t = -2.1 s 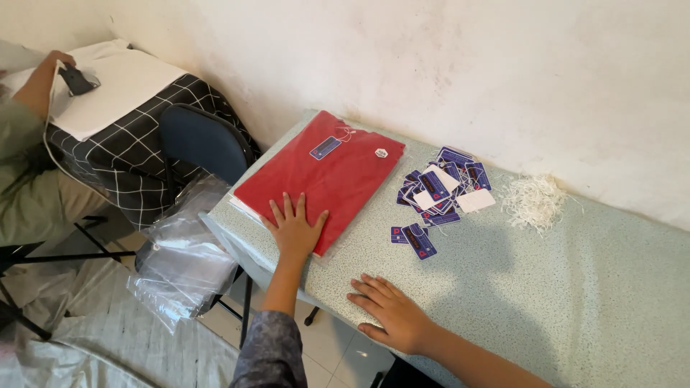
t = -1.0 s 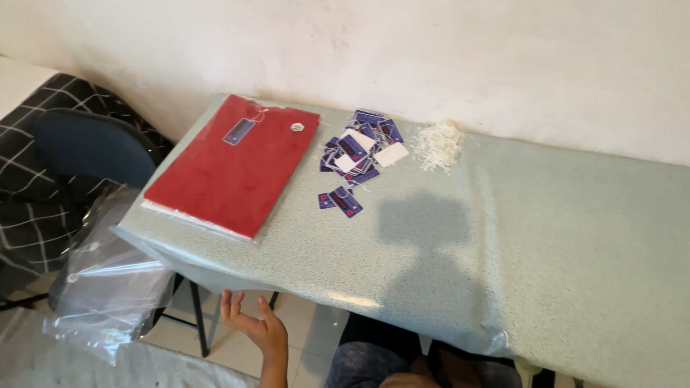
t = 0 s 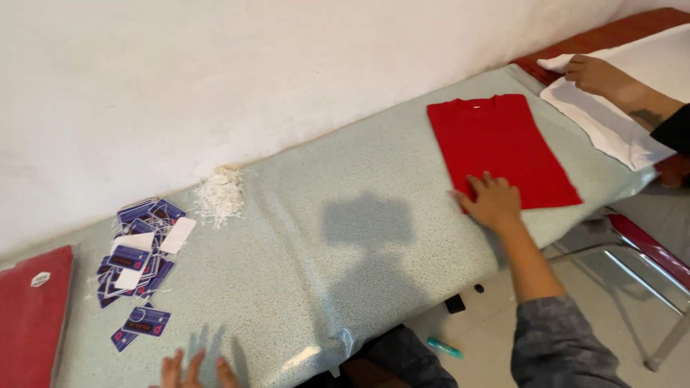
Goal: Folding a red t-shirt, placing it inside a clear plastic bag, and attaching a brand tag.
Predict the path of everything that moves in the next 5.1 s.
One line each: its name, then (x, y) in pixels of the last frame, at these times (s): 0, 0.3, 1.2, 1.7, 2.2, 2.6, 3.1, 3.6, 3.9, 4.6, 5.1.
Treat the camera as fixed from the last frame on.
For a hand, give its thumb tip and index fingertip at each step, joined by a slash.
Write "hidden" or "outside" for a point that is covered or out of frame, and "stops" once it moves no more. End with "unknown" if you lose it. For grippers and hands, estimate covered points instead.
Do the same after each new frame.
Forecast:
red t-shirt: (500, 151) (421, 221) (323, 273) (307, 290) (412, 206) (436, 186) (374, 245) (356, 266) (349, 294) (336, 288) (331, 259)
left hand: (222, 359)/(201, 353) (350, 326)/(346, 304) (334, 316)/(304, 290) (316, 338)/(288, 310) (288, 362)/(270, 329) (294, 356)/(273, 323) (255, 371)/(208, 355) (233, 381)/(223, 365) outside (169, 295)/(162, 291) (98, 203)/(61, 195)
right hand: (453, 190)/(470, 176) (359, 298)/(365, 259) (333, 310)/(316, 281) (317, 198)/(325, 173) (482, 171)/(479, 164) (428, 134)/(425, 126) outside (413, 263)/(418, 235) (432, 254)/(424, 239) (460, 179)/(457, 183) (401, 138)/(406, 117)

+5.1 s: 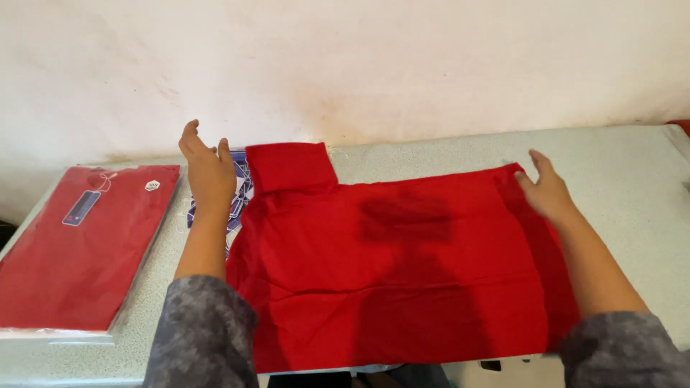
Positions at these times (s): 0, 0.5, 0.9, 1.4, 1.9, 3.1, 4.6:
left hand: (222, 141)/(198, 124) (294, 250)/(277, 226) (334, 294)/(316, 254) (308, 333)/(281, 286) (298, 327)/(277, 288) stops
right hand: (519, 173)/(532, 152) (497, 225)/(505, 206) (491, 250)/(503, 226) (478, 282)/(504, 249) (507, 292)/(519, 263) (537, 283)/(570, 263) (416, 339)/(417, 301)

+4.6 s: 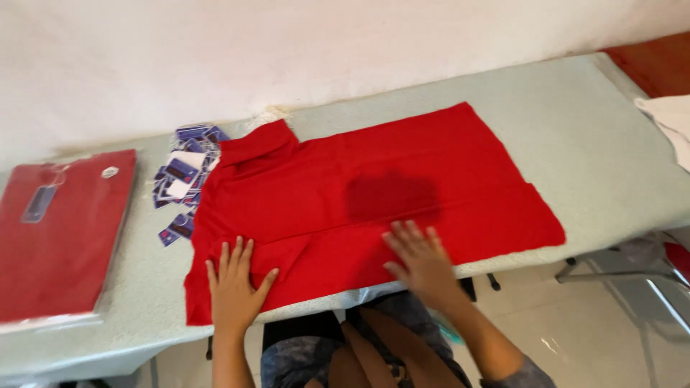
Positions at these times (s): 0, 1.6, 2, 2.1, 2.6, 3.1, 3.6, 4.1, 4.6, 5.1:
red t-shirt: (367, 207) (344, 231) (355, 225) (354, 221) (358, 222) (367, 224) (366, 222) (363, 213) (351, 205) (351, 205)
left hand: (277, 269)/(251, 240) outside (261, 377)/(253, 345) (313, 324)/(306, 294) (236, 296)/(210, 270) (294, 231)/(288, 206) (319, 198)/(311, 176) (319, 189)/(301, 164) (321, 189)/(298, 164) (324, 189)/(294, 164)

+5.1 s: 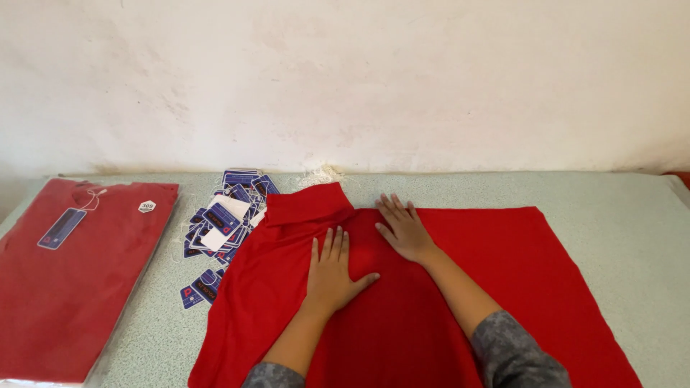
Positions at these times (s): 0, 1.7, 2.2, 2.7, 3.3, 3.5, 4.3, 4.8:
red t-shirt: (410, 302) (407, 316) (409, 325) (413, 319) (417, 313) (422, 320) (436, 352) (426, 319)
left hand: (379, 274)/(347, 235) (296, 284)/(285, 249) (358, 358)/(334, 315) outside outside outside outside (248, 375)/(260, 357)

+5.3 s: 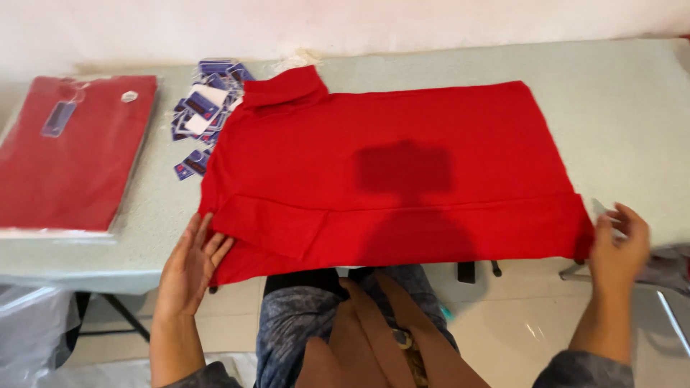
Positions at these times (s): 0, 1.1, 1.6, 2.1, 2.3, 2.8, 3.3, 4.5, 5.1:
red t-shirt: (388, 178) (380, 182) (387, 182) (368, 182) (367, 182) (361, 180) (371, 183) (371, 180) (380, 183)
left hand: (187, 231)/(197, 214) (217, 275)/(209, 274) (214, 283)/(214, 278) (208, 280)/(212, 285) (207, 279)/(211, 284) (197, 268)/(191, 264) (219, 225)/(218, 215) (297, 239)/(283, 204) (297, 240)/(281, 204)
right hand: (605, 219)/(617, 208) (574, 250)/(577, 251) (296, 254)/(274, 227) (304, 178)/(303, 177) (311, 163)/(306, 165) (290, 203)/(288, 192) (286, 219)/(272, 214) (477, 221)/(485, 197) (545, 204)/(543, 199)

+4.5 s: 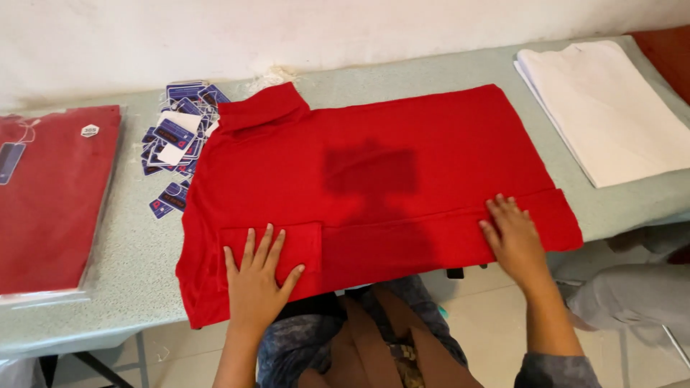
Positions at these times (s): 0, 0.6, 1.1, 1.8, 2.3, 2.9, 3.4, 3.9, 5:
red t-shirt: (372, 196) (380, 198) (381, 195) (373, 200) (376, 193) (390, 215) (382, 220) (390, 212) (390, 209)
left hand: (302, 268)/(282, 232) (302, 268)/(279, 232) (385, 287)/(380, 243) (226, 110)/(211, 122) (199, 67)/(198, 72) (199, 206)/(201, 211) (204, 231)/(206, 236) (234, 244)/(231, 244) (225, 211)/(197, 185)
right hand: (479, 225)/(483, 200) (540, 201)/(536, 196) (516, 203)/(532, 179) (490, 105)/(479, 86) (488, 96)/(491, 90) (534, 153)/(512, 138) (539, 167)/(517, 149) (453, 188)/(439, 166) (305, 192)/(298, 181)

